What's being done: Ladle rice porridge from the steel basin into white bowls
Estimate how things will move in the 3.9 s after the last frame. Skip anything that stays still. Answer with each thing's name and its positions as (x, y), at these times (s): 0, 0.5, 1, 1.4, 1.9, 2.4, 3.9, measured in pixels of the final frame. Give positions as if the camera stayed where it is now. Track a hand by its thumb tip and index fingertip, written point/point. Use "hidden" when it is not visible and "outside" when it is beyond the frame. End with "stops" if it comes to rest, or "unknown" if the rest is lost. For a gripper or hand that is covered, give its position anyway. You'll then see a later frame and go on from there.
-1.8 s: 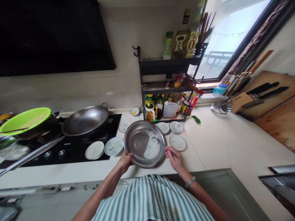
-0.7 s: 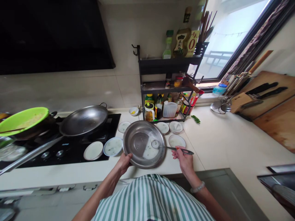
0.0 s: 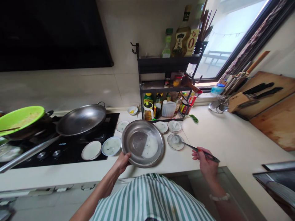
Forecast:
small long-handled steel ladle: (193, 148) (191, 147) (171, 145) (162, 145) (168, 147) (172, 149) (171, 147)
right hand: (198, 149)/(198, 148) (196, 160)/(193, 155) (176, 148)/(174, 146) (167, 145)/(165, 144) (173, 145)/(173, 146) (177, 148)/(176, 148) (176, 151)/(173, 149)

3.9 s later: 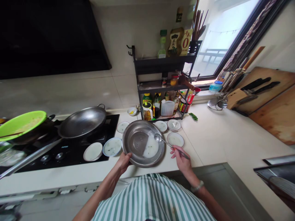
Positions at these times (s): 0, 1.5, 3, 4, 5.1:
small long-handled steel ladle: (171, 145) (170, 147) (182, 147) (169, 146) (169, 146)
right hand: (175, 149)/(173, 147) (175, 145)/(175, 145) (188, 150)/(185, 148) (174, 144)/(174, 145) (175, 145)/(174, 145)

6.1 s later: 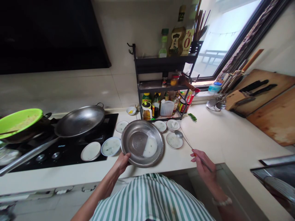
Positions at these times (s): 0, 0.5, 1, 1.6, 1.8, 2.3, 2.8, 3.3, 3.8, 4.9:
small long-handled steel ladle: (191, 147) (196, 150) (195, 150) (165, 146) (163, 147) (168, 145) (168, 145) (169, 146) (170, 146) (191, 147)
right hand: (196, 156)/(192, 152) (202, 151)/(202, 150) (201, 152)/(202, 151) (167, 151)/(165, 148) (165, 148)/(164, 147) (173, 144)/(172, 144) (173, 144)/(173, 144) (175, 144)/(174, 144) (175, 145)/(175, 145) (197, 159)/(192, 153)

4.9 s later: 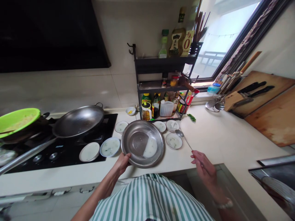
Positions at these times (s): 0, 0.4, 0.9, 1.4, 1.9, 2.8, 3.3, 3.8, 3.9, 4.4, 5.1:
small long-handled steel ladle: (191, 147) (193, 150) (164, 146) (168, 147) (169, 147) (170, 148) (170, 148) (181, 147) (187, 147) (190, 147) (165, 146)
right hand: (197, 160)/(191, 154) (198, 154)/(195, 151) (167, 151)/(164, 149) (174, 146)/(173, 146) (174, 146)/(173, 146) (175, 147)/(174, 147) (175, 147)/(175, 147) (188, 146)/(187, 146) (193, 146)/(192, 146) (194, 160)/(190, 155) (169, 151)/(165, 149)

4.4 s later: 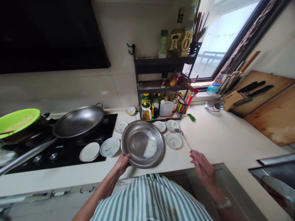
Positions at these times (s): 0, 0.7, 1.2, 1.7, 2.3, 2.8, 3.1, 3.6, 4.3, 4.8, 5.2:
small long-handled steel ladle: (189, 147) (164, 145) (167, 148) (172, 150) (169, 147) (170, 147) (171, 147) (178, 146) (190, 148) (189, 148) (164, 148)
right hand: (194, 160)/(189, 155) (168, 150)/(165, 148) (173, 147)/(172, 147) (176, 149)/(176, 148) (175, 147)/(174, 147) (177, 147)/(176, 147) (177, 147)/(176, 147) (184, 145)/(183, 145) (194, 160)/(189, 154) (194, 152)/(192, 150) (167, 151)/(165, 150)

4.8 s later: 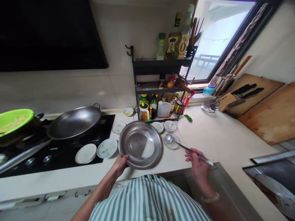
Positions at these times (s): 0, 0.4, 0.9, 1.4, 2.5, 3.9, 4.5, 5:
small long-handled steel ladle: (186, 148) (162, 148) (165, 149) (167, 149) (173, 149) (186, 149) (161, 150) (168, 150)
right hand: (192, 152)/(190, 150) (165, 152)/(163, 150) (170, 148)/(169, 149) (173, 147)/(172, 148) (178, 147)/(178, 148) (190, 158)/(187, 153) (165, 153)/(163, 152) (173, 149)/(172, 149)

